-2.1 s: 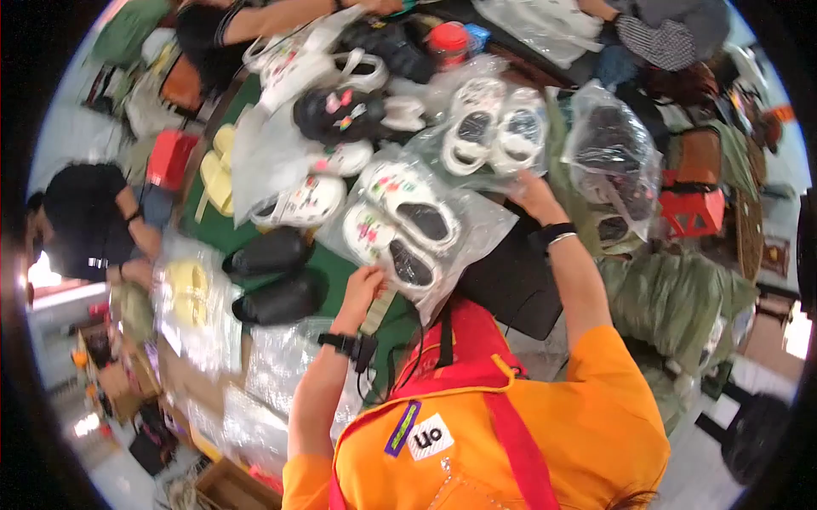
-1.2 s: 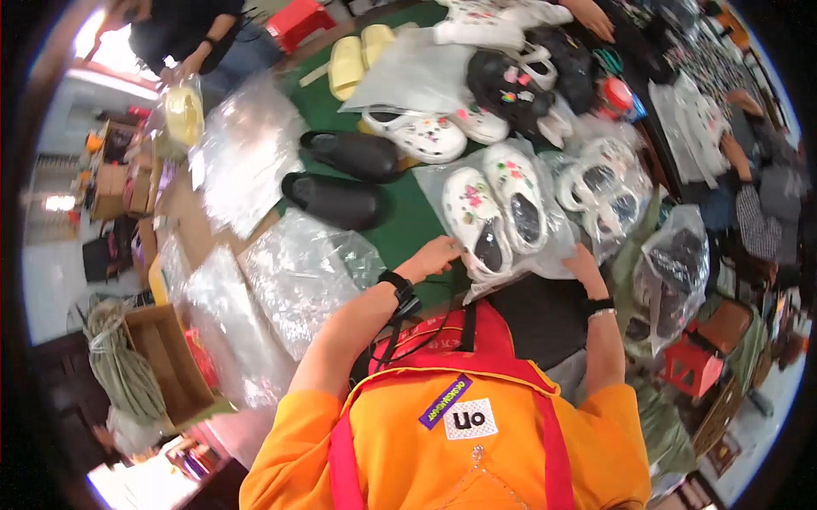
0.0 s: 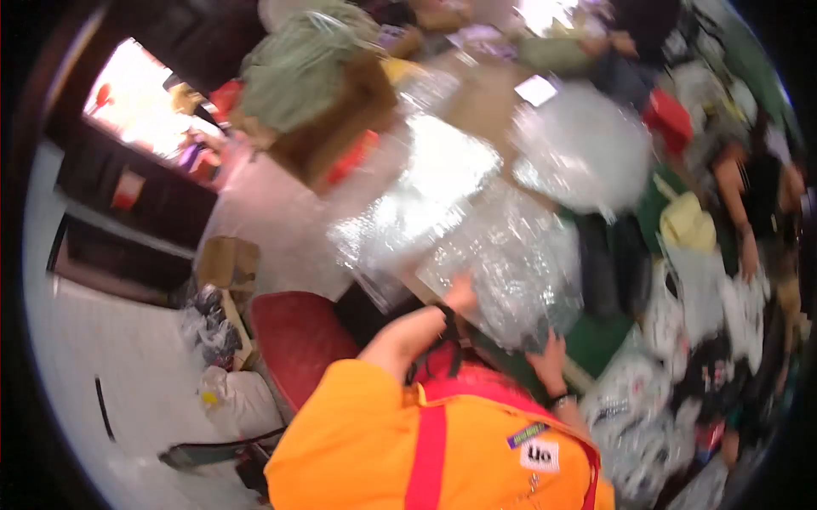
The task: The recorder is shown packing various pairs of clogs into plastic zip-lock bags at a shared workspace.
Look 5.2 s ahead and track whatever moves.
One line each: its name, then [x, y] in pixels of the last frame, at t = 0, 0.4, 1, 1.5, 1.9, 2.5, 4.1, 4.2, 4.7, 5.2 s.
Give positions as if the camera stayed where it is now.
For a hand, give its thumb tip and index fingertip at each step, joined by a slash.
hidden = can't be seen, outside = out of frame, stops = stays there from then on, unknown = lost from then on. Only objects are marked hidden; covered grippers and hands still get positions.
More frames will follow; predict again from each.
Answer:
clear plastic bag: [508, 265] [521, 269] [524, 272] [526, 269] [553, 271] [568, 249] [510, 249] stops
left hand: [477, 297]/[467, 265] [509, 302]/[512, 292] [535, 278]/[545, 273] [537, 291]/[552, 280] [503, 236]/[505, 228] [506, 226]/[519, 199] [450, 262]/[462, 261] [450, 256]/[459, 259] [505, 278]/[513, 275] [570, 273]/[587, 252]
right hand: [529, 356]/[552, 328] [561, 350]/[566, 343] [570, 316]/[564, 305] [564, 322]/[580, 287] [585, 328]/[592, 293] [588, 320]/[625, 289] [592, 343]/[603, 325] [618, 351]/[628, 337] [685, 333]/[677, 334] [680, 295]/[676, 298]

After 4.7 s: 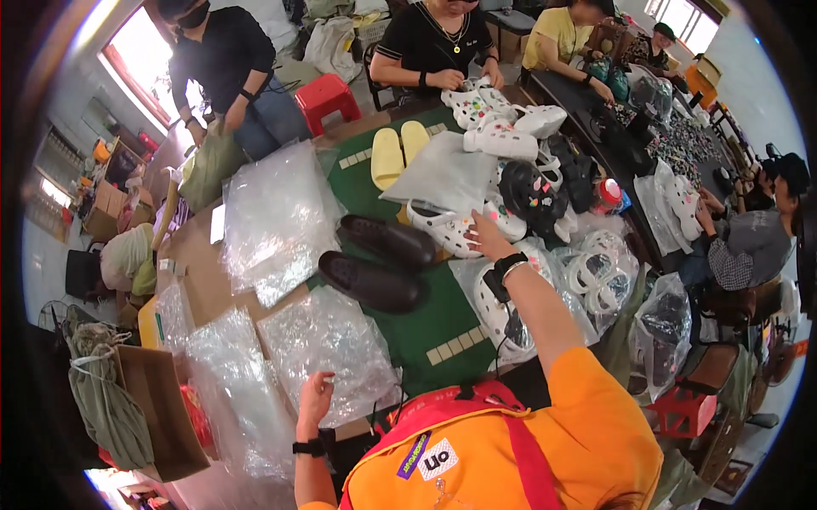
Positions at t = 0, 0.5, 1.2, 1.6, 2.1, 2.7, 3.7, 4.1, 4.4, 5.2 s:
frosted white zip-lock bag: [444, 175] [418, 182] [387, 293] [393, 303] [385, 301] [368, 325] [368, 303] [336, 278] [351, 315] [351, 323]
left hand: [329, 385]/[330, 376] [340, 336]/[328, 311] [391, 365]/[379, 360] [389, 361]/[385, 362] [396, 352]/[396, 353] [403, 364]/[412, 355] [303, 347]/[299, 327] [308, 378]/[306, 355] [314, 382]/[313, 356] [339, 405]/[338, 394]
right hand: [471, 212]/[470, 217] [413, 226]/[418, 227] [438, 295]/[435, 276] [439, 334]/[432, 306] [452, 340]/[443, 315] [451, 307]/[444, 296] [454, 303]/[430, 294] [424, 325]/[399, 319] [422, 332]/[397, 327] [450, 248]/[452, 236]

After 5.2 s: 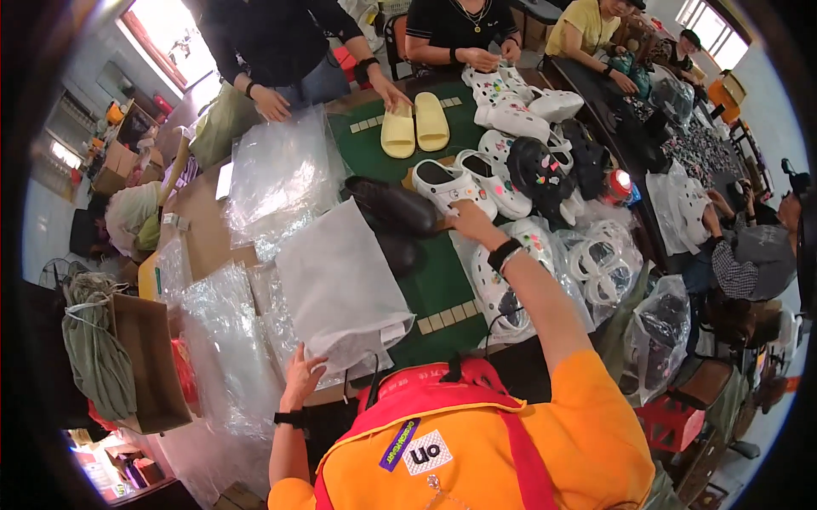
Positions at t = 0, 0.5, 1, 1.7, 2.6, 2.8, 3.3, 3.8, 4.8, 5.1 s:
frosted white zip-lock bag: [342, 287] [342, 302] [342, 302] [342, 302] [342, 302] [342, 302] [342, 302] [329, 284] [317, 265] [286, 245]
pair of white clogs with charms: [470, 187] [457, 191] [465, 191] [332, 231] [276, 365] [268, 363] [277, 360] [244, 363] [227, 399] [227, 399]
left hand: [323, 370]/[323, 359] [321, 398]/[316, 385] [329, 383]/[324, 368] [251, 277]/[265, 252] [275, 385]/[279, 384] [272, 388]/[264, 385] [300, 364]/[285, 363] [253, 374]/[256, 370] [280, 346]/[242, 311] [296, 344]/[257, 292]
right hand: [447, 218]/[450, 206] [450, 183]/[471, 179] [476, 186]/[482, 190] [377, 216]/[373, 211] [298, 358]/[287, 357] [321, 353]/[300, 350] [403, 342]/[385, 316] [388, 319]/[386, 317] [301, 344]/[294, 342] [273, 337]/[267, 325]

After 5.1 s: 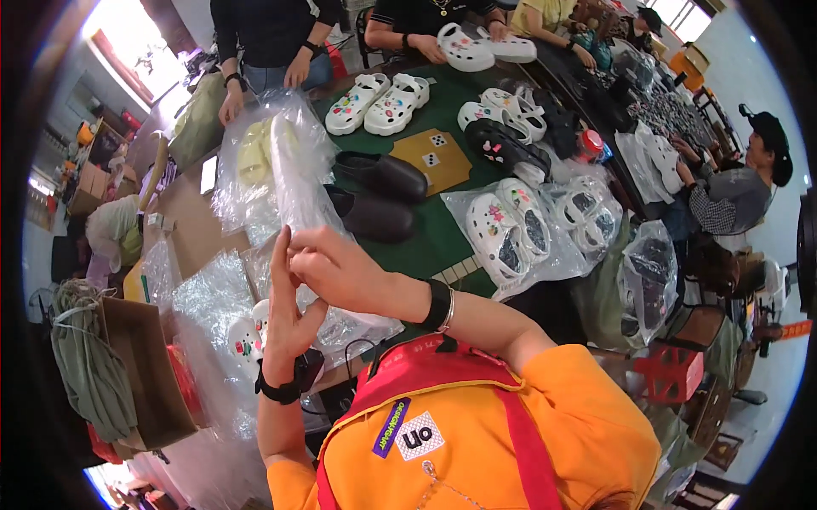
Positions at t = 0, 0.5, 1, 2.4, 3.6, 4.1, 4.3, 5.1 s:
frosted white zip-lock bag: [301, 198] [292, 219] [285, 234] [252, 258] [277, 237] [263, 250] [272, 231] [277, 241]
pair of white clogs with charms: [255, 338] [255, 338] [255, 338] [264, 353] [224, 351] [285, 344] [295, 327] [299, 312]
left hand: [321, 289]/[283, 229] [285, 284]/[272, 273] [270, 298]/[255, 276] [298, 354]/[282, 362] [251, 344]/[246, 342] [301, 341]/[298, 325] [304, 329]/[303, 317] [318, 308]/[317, 311]
right hand: [297, 281]/[292, 266] [321, 302]/[312, 280] [318, 287]/[316, 280] [315, 217]/[287, 185] [327, 223]/[308, 186] [332, 245]/[304, 214] [344, 253]/[315, 238] [335, 314]/[301, 316]

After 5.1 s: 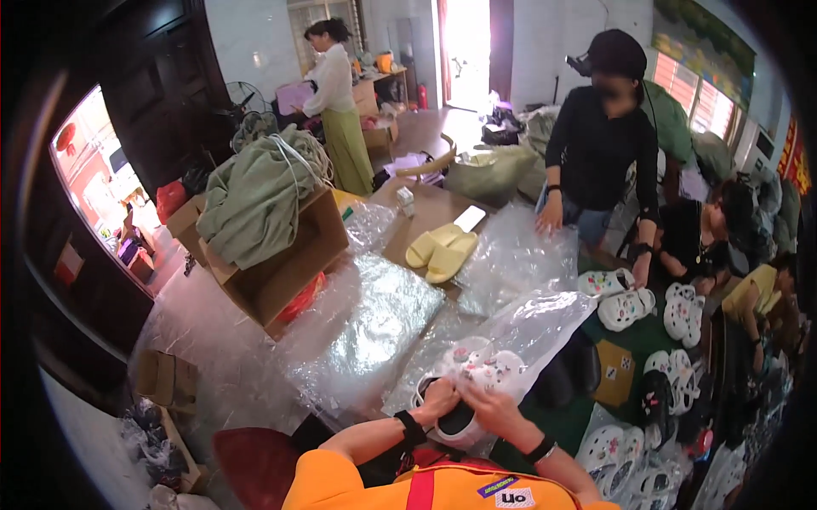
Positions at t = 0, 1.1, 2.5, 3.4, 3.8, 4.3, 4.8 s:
frosted white zip-lock bag: [523, 342] [494, 366] [481, 353] [476, 366] [480, 361] [496, 327] [458, 381]
pair of white clogs with charms: [470, 386] [467, 398] [474, 378] [473, 381] [480, 363] [494, 324] [461, 374]
left hand: [464, 390]/[457, 389] [467, 406]/[462, 406] [469, 390]/[460, 385] [419, 400]/[422, 387] [427, 339]/[425, 338] [442, 274]/[439, 271] [376, 393]/[373, 398]
right hand: [482, 410]/[465, 388] [496, 430]/[499, 417] [495, 417]/[514, 397] [502, 419]/[510, 404] [533, 371]/[533, 366] [575, 308]/[575, 315] [471, 444]/[475, 445]

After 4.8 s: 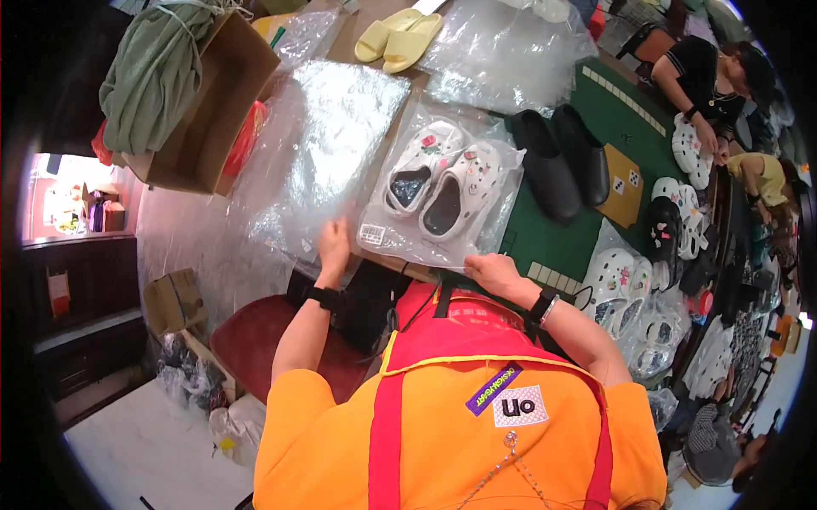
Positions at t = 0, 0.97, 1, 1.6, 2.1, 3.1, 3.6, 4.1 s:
pair of white clogs with charms: [443, 178] [443, 179] [443, 179] [431, 175] [437, 173] [448, 162] [443, 164] [443, 151]
left hand: [348, 223]/[347, 229] [410, 210]/[409, 202] [408, 208]/[408, 199] [396, 193]/[403, 175] [433, 200]/[421, 174] [407, 226]/[424, 210] [355, 202]/[356, 206] [346, 156]/[344, 149]
right hand: [467, 269]/[473, 267] [466, 269]/[465, 260] [465, 267]/[464, 259] [458, 259]/[455, 245] [461, 251]/[466, 242] [470, 269]/[468, 271] [465, 267]/[464, 275] [498, 238]/[488, 241]

